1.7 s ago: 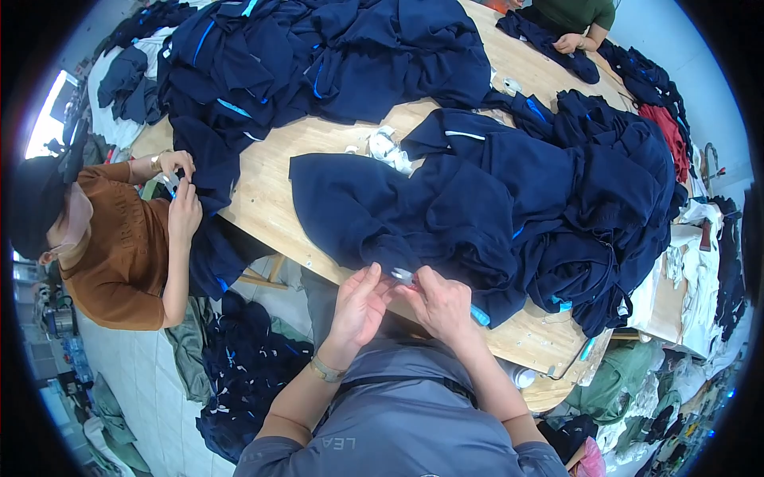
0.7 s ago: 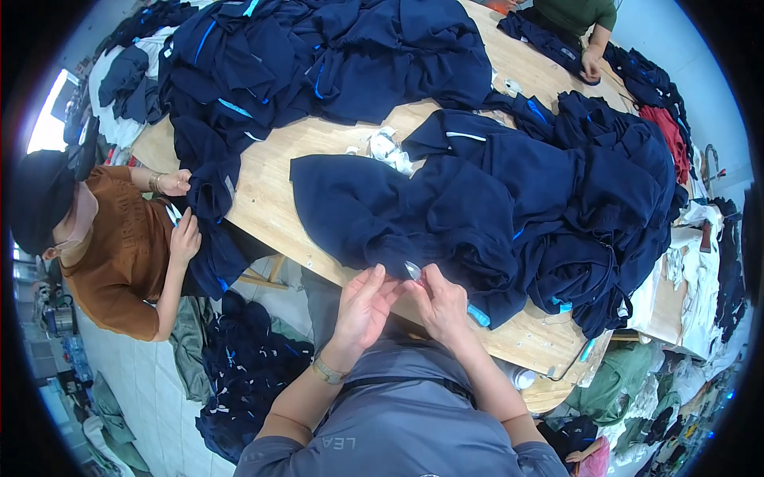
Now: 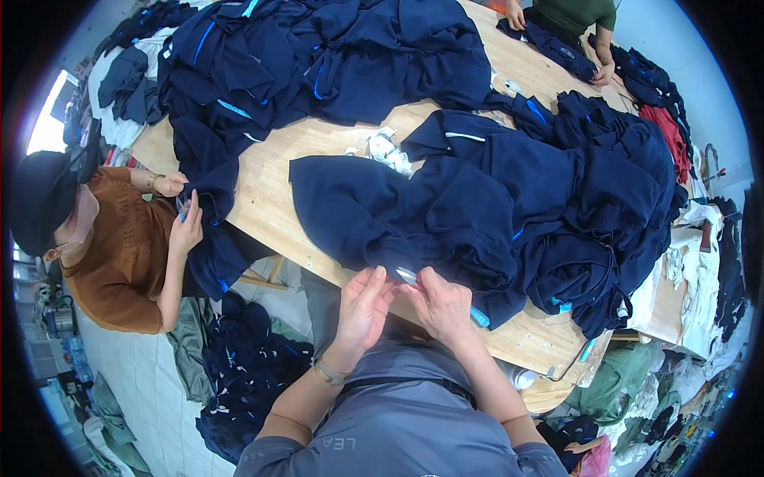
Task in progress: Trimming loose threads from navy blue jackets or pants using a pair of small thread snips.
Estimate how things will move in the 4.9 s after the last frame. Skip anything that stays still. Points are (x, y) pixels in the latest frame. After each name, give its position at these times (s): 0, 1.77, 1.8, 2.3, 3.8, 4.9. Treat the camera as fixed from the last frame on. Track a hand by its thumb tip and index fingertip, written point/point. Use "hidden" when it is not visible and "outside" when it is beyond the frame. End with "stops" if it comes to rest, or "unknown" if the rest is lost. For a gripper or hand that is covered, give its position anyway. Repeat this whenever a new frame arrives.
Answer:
red-handled thread snips: (408, 278) (441, 256) (443, 255) (424, 272) (440, 268) (430, 266)
left hand: (376, 270)/(388, 270) (389, 266)/(393, 265) (389, 265)/(392, 263) (389, 266)/(381, 256) (400, 276)/(378, 263) (395, 270)/(383, 256)
right hand: (404, 287)/(423, 287) (416, 269)/(416, 266) (417, 269)/(417, 265) (413, 282)/(431, 281) (418, 273)/(418, 272) (420, 272)/(428, 273)

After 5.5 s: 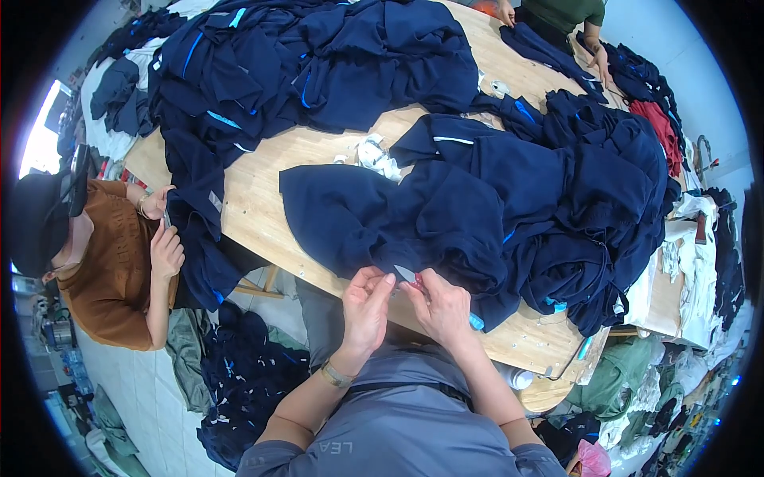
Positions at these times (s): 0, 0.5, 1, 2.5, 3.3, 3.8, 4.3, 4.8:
red-handled thread snips: (409, 278) (410, 278) (410, 278) (487, 257) (487, 270) (463, 253) (456, 250) (452, 244)
left hand: (388, 277)/(385, 270) (382, 272)/(381, 266) (382, 274)/(381, 268) (349, 294)/(335, 283) (399, 250)/(390, 248) (395, 251)/(386, 241) (396, 247)/(403, 238) (407, 269)/(404, 241)
right hand: (405, 287)/(422, 288) (404, 289)/(424, 290) (404, 288)/(424, 290) (476, 260)/(475, 274) (475, 272)/(476, 283) (429, 258)/(443, 256) (417, 262)/(436, 258) (416, 260)/(434, 256)

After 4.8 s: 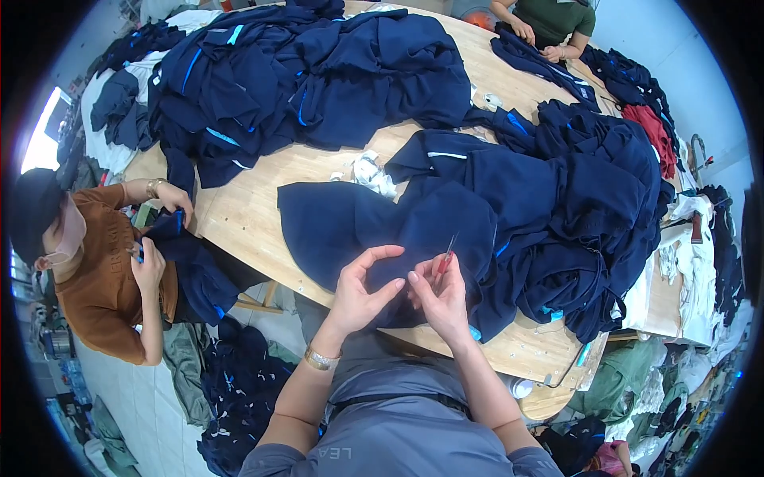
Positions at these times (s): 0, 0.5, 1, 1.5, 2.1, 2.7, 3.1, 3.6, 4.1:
red-handled thread snips: (446, 258) (447, 254) (499, 260) (478, 258) (514, 262) (516, 273) (522, 274) stops
left hand: (403, 283)/(400, 256) (403, 284)/(385, 251) (336, 238)/(303, 212) (390, 312)/(384, 344) (379, 286)/(393, 275) (401, 319)/(413, 322) (350, 256)/(334, 252) (302, 252)/(317, 245) (302, 254)/(319, 246)
right hand: (412, 274)/(429, 270) (420, 273)/(430, 273) (479, 268)/(493, 275) (458, 274)/(478, 271) (500, 265)/(507, 257) (496, 273)/(497, 258) (513, 270)/(501, 258) (518, 270)/(508, 260) (517, 271)/(508, 261)

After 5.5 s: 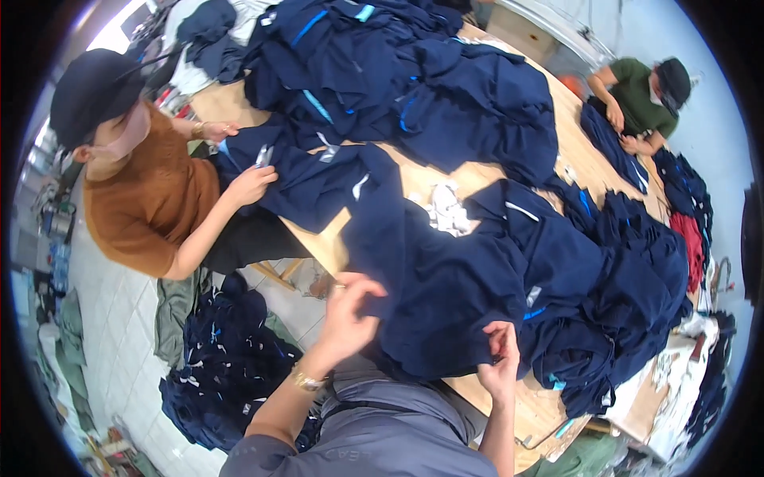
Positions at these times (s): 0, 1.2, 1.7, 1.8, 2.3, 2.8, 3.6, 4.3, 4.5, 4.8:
red-handled thread snips: (503, 342) (615, 349) (547, 362) (543, 360) (504, 351) (503, 361) (508, 381) (515, 397) (518, 396) (522, 401)
navy pants with white stripe: (436, 286) (533, 284) (398, 61) (366, 19) (194, 215) (457, 86) (464, 96) stops
curled white fabric strip: hidden hidden (426, 263) (426, 263) (426, 263) (426, 263) (443, 256) (416, 204) stops
left hand: (377, 310)/(378, 298) (465, 349)/(490, 283) outside outside (328, 38)/outside (469, 134)/(470, 100) (448, 271)/(451, 245) outside outside outside
right hand: (480, 346)/(491, 340) (587, 313)/(582, 294) (524, 352)/(519, 357) (521, 349)/(516, 353) (478, 344)/(481, 350) (480, 353)/(485, 363) (487, 370)/(486, 380) (507, 400)/(521, 400) (508, 401)/(523, 399) (518, 411)/(532, 410)

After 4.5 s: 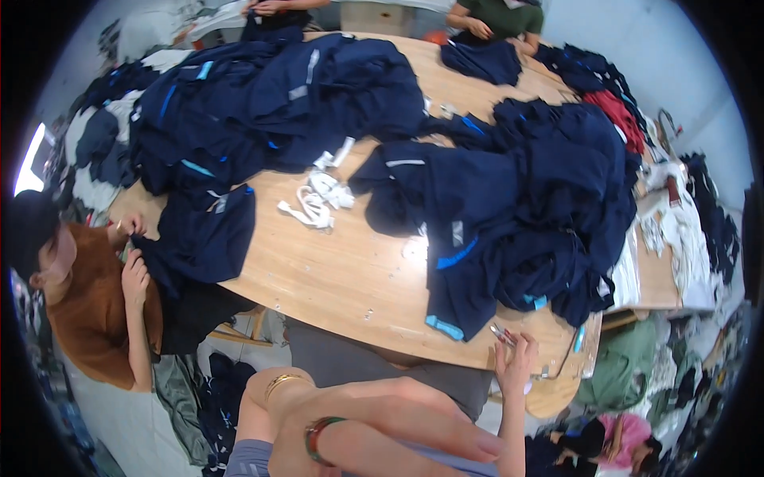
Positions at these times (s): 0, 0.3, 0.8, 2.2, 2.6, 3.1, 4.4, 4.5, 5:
small blue and white inhaler tube: (579, 339) (579, 339) (579, 340) (400, 313) (439, 301) hidden hidden outside hidden
left hand: outside outside outside/(514, 466) (390, 310)/(392, 298) (422, 339)/(435, 316) (370, 278)/(358, 260) (368, 284)/(352, 263) stops
right hand: (500, 346)/(515, 336) (516, 350)/(530, 342) (577, 344)/(585, 345) (393, 325)/(385, 319) (437, 291)/(405, 284) outside/(584, 468) outside outside/(412, 473) outside

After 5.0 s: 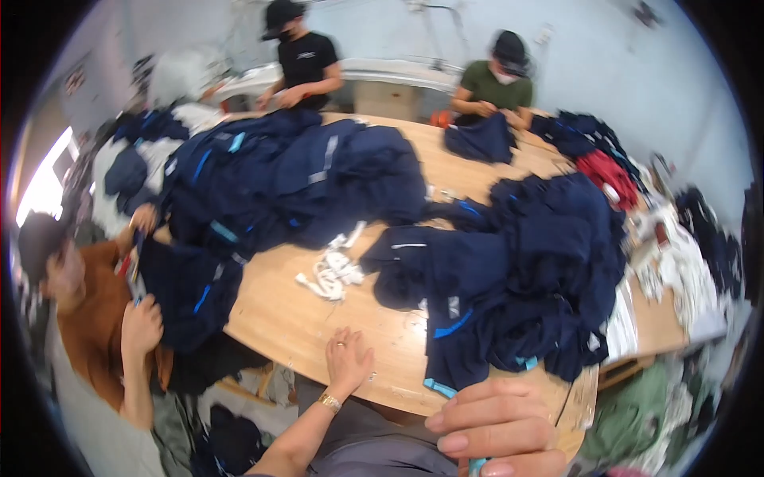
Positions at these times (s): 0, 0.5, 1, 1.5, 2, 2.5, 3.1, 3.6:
navy pants with white stripe and drawstring: (544, 248) (544, 248) (484, 224) (393, 299) (397, 292) stops
small blue and white inhaler tube: (476, 466) (619, 461) (633, 443) outside (496, 474) (472, 469) (439, 391) (424, 389)
left hand: (371, 353)/(357, 333) (531, 294)/(534, 254) (448, 170)/(441, 152) (349, 352)/(312, 331) (373, 365)/(344, 339) (371, 368)/(344, 341) (435, 410)/(437, 406) (421, 399)/(420, 403)
right hand: (460, 473)/(487, 457) outside/(629, 462) (608, 459)/(641, 442) outside outside (449, 464)/(436, 441) (442, 385)/(432, 373) (437, 380)/(433, 369)

